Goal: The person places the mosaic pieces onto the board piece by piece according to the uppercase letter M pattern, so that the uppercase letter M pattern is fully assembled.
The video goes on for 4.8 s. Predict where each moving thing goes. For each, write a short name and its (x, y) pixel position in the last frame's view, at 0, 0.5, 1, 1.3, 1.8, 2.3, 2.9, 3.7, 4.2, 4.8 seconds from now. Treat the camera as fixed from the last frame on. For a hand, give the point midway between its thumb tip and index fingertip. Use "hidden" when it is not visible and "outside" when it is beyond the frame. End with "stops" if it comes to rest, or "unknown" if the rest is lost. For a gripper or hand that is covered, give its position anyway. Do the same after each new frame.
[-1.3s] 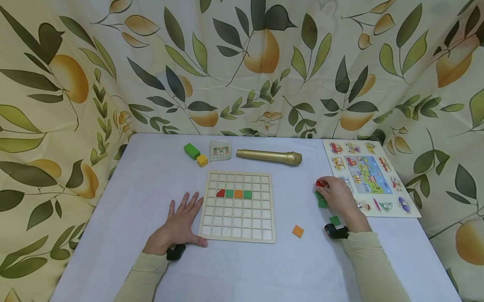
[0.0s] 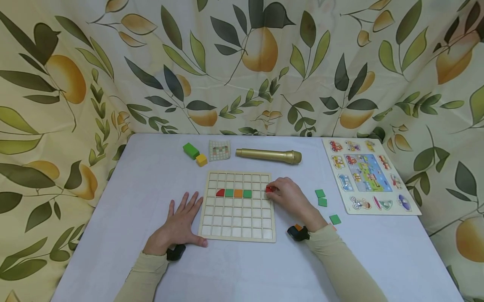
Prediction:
red quarter-circle mosaic tile: (270, 189) (258, 192) stops
green square mosaic tile: (320, 193) (320, 193) (320, 193) (320, 193) (320, 193) (320, 193) (318, 193) (311, 187) (283, 186) (255, 191)
right hand: (274, 192) (264, 194) (261, 194) (268, 190) (298, 187) (319, 188) (326, 194) (320, 190) (290, 187) (263, 192)

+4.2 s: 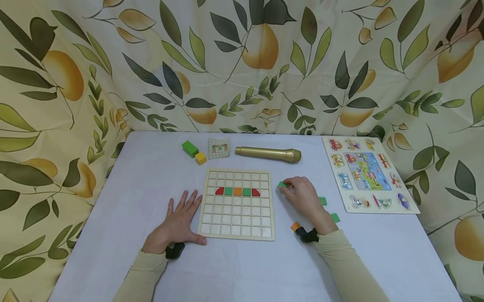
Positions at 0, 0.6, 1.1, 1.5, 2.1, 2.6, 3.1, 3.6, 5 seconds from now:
green square mosaic tile: (282, 185) (254, 189) (236, 196) (225, 198) (218, 199) stops
right hand: (290, 186) (262, 190) (244, 197) (234, 199) (228, 199) (227, 199) (244, 193) (297, 188) (325, 200)

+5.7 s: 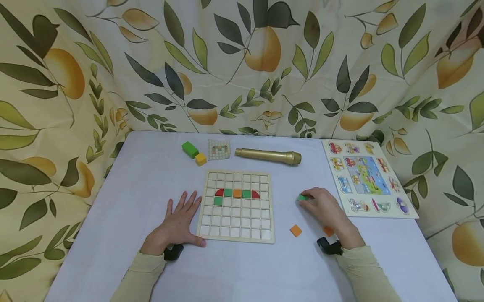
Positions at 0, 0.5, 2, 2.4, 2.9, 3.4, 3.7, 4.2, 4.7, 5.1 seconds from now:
green square mosaic tile: (302, 198) (279, 193) (238, 202) stops
right hand: (309, 199) (286, 195) (246, 202) (245, 203) (252, 201) (288, 198) (314, 202) (337, 217) (339, 219) (341, 221)

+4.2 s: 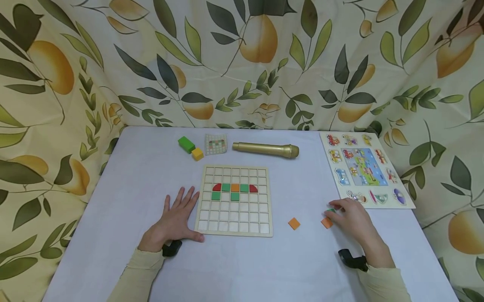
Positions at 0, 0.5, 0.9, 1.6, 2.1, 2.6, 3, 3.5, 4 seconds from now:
green square mosaic tile: (331, 211) (331, 211) (332, 212) (308, 197) (284, 194) (261, 195) (255, 196) stops
right hand: (335, 209) (337, 211) (339, 213) (314, 198) (290, 196) (268, 196) (262, 197) (261, 198) (267, 194)

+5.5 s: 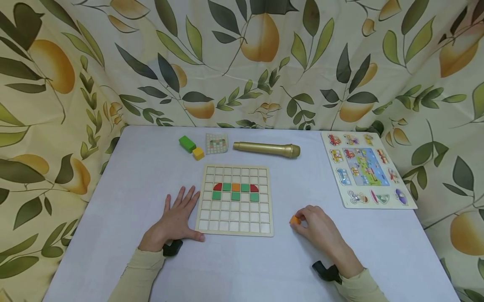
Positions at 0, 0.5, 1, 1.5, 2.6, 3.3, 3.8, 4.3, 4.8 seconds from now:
orange square mosaic tile: (294, 221) (276, 207) (242, 205) (223, 205) (216, 204) stops
orange square mosaic tile: (328, 223) (328, 223) (328, 223) (328, 223) (328, 223) (328, 223) (328, 223) (328, 222) (318, 217)
right hand: (302, 222) (282, 208) (248, 205) (230, 205) (227, 204) (281, 204) (325, 213) (334, 223) (325, 217)

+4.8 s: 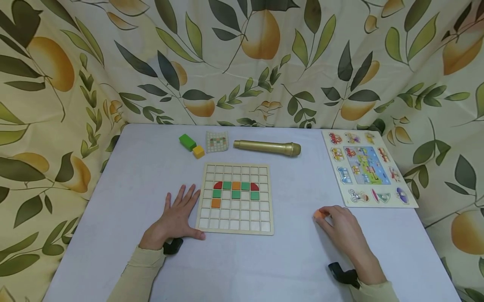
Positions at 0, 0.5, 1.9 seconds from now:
orange square mosaic tile: (318, 216) (286, 203) (255, 205)
right hand: (326, 215) (293, 204) (262, 206)

